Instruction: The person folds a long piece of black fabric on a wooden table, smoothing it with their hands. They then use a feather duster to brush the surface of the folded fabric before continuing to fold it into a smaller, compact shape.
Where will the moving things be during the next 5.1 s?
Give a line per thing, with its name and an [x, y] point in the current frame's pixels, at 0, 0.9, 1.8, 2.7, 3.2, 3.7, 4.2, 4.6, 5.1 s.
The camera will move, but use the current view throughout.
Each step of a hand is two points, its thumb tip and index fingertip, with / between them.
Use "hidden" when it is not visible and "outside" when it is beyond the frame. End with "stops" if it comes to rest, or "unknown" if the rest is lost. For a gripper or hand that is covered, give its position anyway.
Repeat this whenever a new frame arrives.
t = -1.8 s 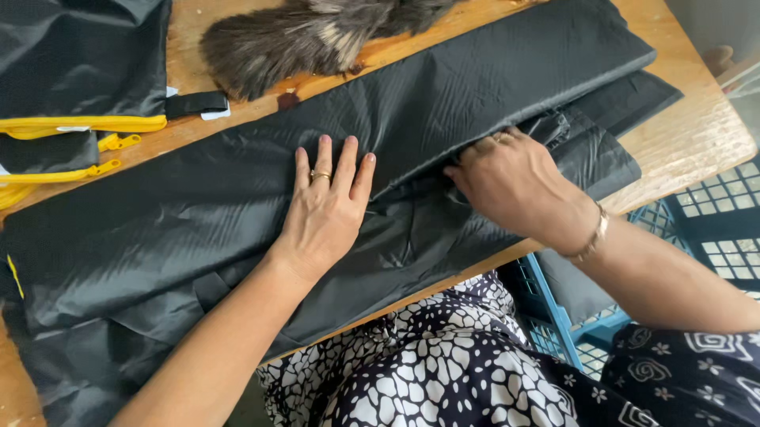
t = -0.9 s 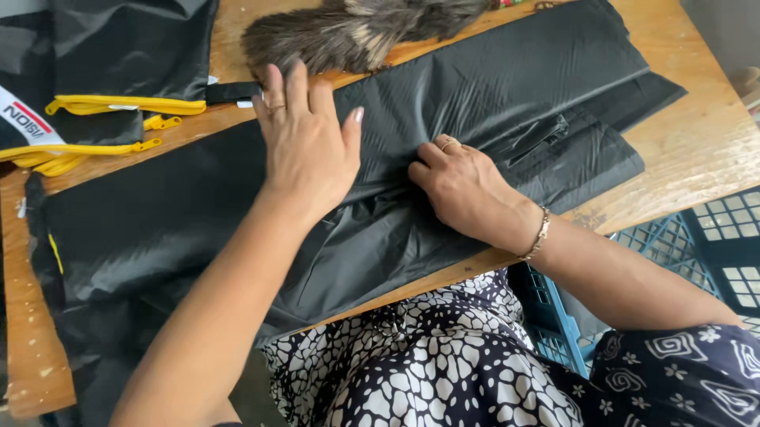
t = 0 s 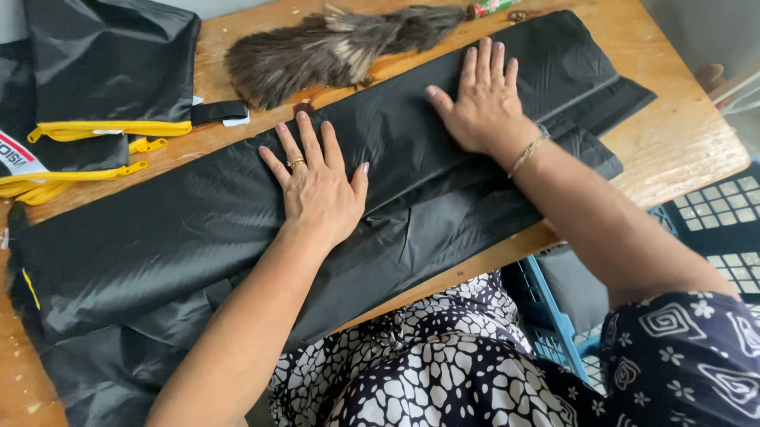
long black fabric: [344, 202] [349, 197] [355, 199] [353, 199] [385, 191] [480, 180] [471, 181] [440, 193] [438, 202]
left hand: [363, 168]/[324, 124] [407, 131]/[357, 97] [357, 142]/[311, 115] [382, 149]/[356, 107] [346, 154]/[312, 115] [369, 166]/[340, 123] [337, 173]/[286, 134] [355, 181]/[333, 139] [401, 161]/[369, 124]
right hand: [428, 89]/[472, 47] [386, 142]/[398, 86] [377, 145]/[400, 87] [450, 104]/[481, 58] [407, 147]/[413, 95] [359, 171]/[364, 119] [420, 148]/[438, 93] [451, 139]/[463, 86] [382, 193]/[384, 134]

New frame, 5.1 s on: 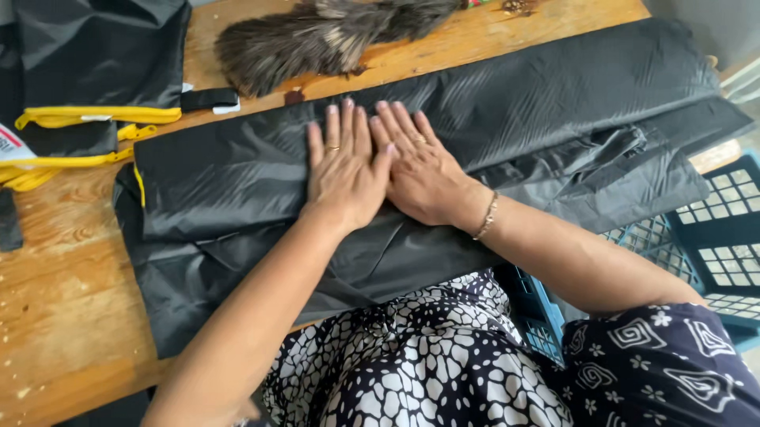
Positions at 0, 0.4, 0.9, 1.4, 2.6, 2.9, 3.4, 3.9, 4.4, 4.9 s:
long black fabric: [427, 190] [329, 218] [231, 252] [288, 229] [319, 215] [322, 200] [323, 216] [327, 221] [327, 219] [333, 212]
left hand: [390, 148]/[359, 112] [331, 161]/[295, 147] [358, 154]/[327, 114] [381, 142]/[363, 113] [392, 221]/[374, 190] [365, 226]/[372, 222] [389, 214]/[375, 218] [419, 268]/[428, 231] [344, 189]/[319, 148] [343, 195]/[313, 148]
right hand: [372, 180]/[374, 121] [414, 150]/[443, 95] [435, 120]/[460, 71] [410, 187]/[410, 125] [371, 116]/[372, 94] [392, 115]/[388, 89] [425, 185]/[419, 181] [418, 226]/[409, 185] [415, 258]/[380, 185] [389, 176]/[393, 111]

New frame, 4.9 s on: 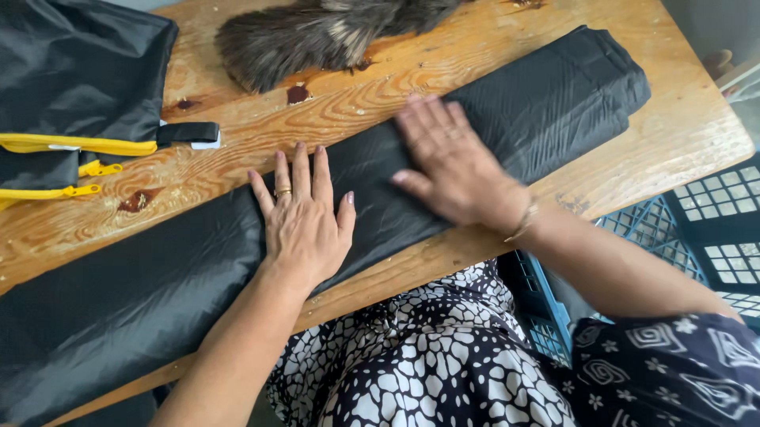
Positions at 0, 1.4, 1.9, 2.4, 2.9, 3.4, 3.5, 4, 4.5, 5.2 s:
long black fabric: [338, 213] [337, 214] [335, 211] [329, 212] [338, 189] [399, 129] [401, 126] [407, 127] [410, 129] [400, 128]
left hand: [349, 197]/[319, 148] [349, 205]/[311, 158] [353, 203]/[309, 156] [355, 205]/[310, 156] [334, 225]/[289, 173] [304, 192]/[265, 149] [292, 198]/[247, 154] [327, 172]/[286, 131] [348, 210]/[303, 152] [315, 148]/[281, 119]
right hand: [396, 177]/[400, 110] [343, 186]/[345, 120] [356, 159]/[362, 95] [355, 159]/[354, 89] [357, 162]/[367, 93] [402, 144]/[403, 86] [402, 143]/[405, 86] [372, 177]/[366, 114] [365, 180]/[361, 118] [424, 149]/[398, 106]

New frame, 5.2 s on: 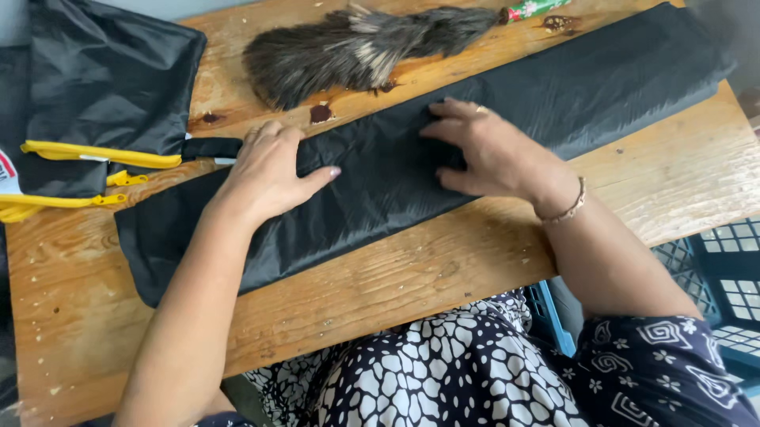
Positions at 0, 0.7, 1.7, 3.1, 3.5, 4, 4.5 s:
long black fabric: [422, 154] [408, 175] [388, 204] [361, 223] [357, 221] [361, 215] [393, 202]
left hand: [335, 171]/[303, 137] [320, 213]/[286, 189] [363, 182]/[335, 164] [327, 175]/[312, 176] [326, 168]/[314, 172] [328, 171]/[314, 171] [330, 185]/[314, 181]
right hand: [445, 177]/[421, 132] [461, 163]/[461, 106] [430, 161]/[445, 132] [383, 204]/[393, 134] [394, 171]/[418, 93] [421, 153]/[440, 91] [347, 227]/[347, 158]

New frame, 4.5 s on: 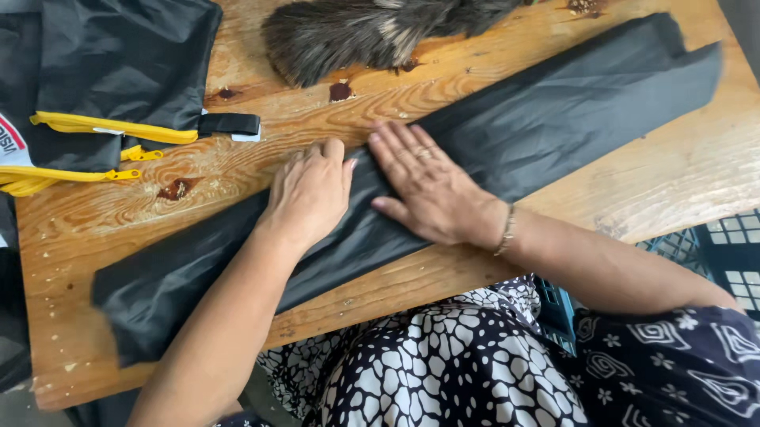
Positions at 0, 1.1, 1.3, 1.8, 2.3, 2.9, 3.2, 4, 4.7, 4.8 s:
long black fabric: [416, 184] [548, 142] [547, 144] [549, 146] [547, 145] [558, 144] [553, 144] [574, 137] [585, 129] [593, 129]
left hand: [352, 165]/[335, 162] [341, 173]/[314, 181] [321, 175]/[307, 183] [463, 208]/[449, 148] [401, 198]/[344, 144] [437, 168]/[387, 121] [352, 147]/[319, 121] [361, 179]/[324, 141] [345, 171]/[332, 155] [346, 169]/[332, 153]
right hand: [370, 208]/[370, 137] [433, 178]/[435, 109] [432, 177]/[433, 112] [435, 180]/[437, 112] [435, 175]/[441, 107] [435, 172]/[448, 101] [439, 165]/[451, 96] [393, 225]/[383, 155] [412, 185]/[425, 119] [469, 151]/[490, 90]

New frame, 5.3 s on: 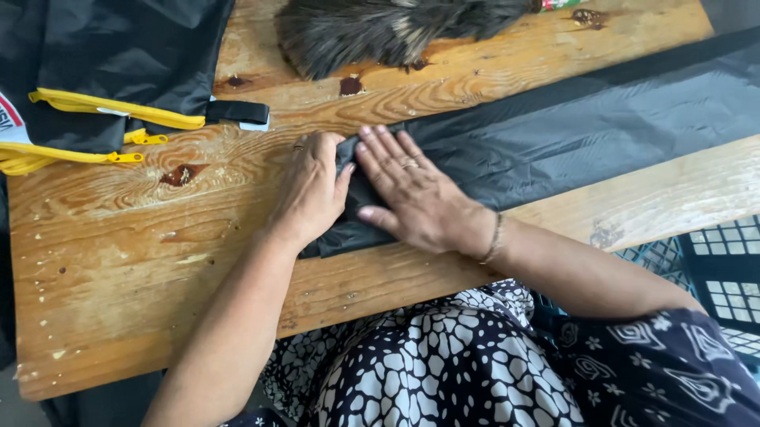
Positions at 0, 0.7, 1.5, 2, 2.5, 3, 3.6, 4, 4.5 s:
long black fabric: [600, 128] [597, 113] [588, 118] [562, 124] [565, 129] [560, 131] [561, 128] [557, 128] [552, 128]
left hand: [353, 169]/[340, 141] [452, 206]/[427, 141] [369, 220]/[312, 107] [357, 208]/[318, 166] [358, 214]/[328, 191] [359, 200]/[343, 206] [349, 190]/[349, 166] [376, 223]/[342, 208] [360, 216]/[348, 239]
right hand: [355, 222]/[355, 147] [464, 156]/[479, 96] [366, 172]/[361, 126] [337, 185]/[347, 176] [339, 179]/[333, 163] [347, 175]/[337, 166] [361, 172]/[342, 159] [354, 155]/[359, 169] [345, 154]/[353, 171]

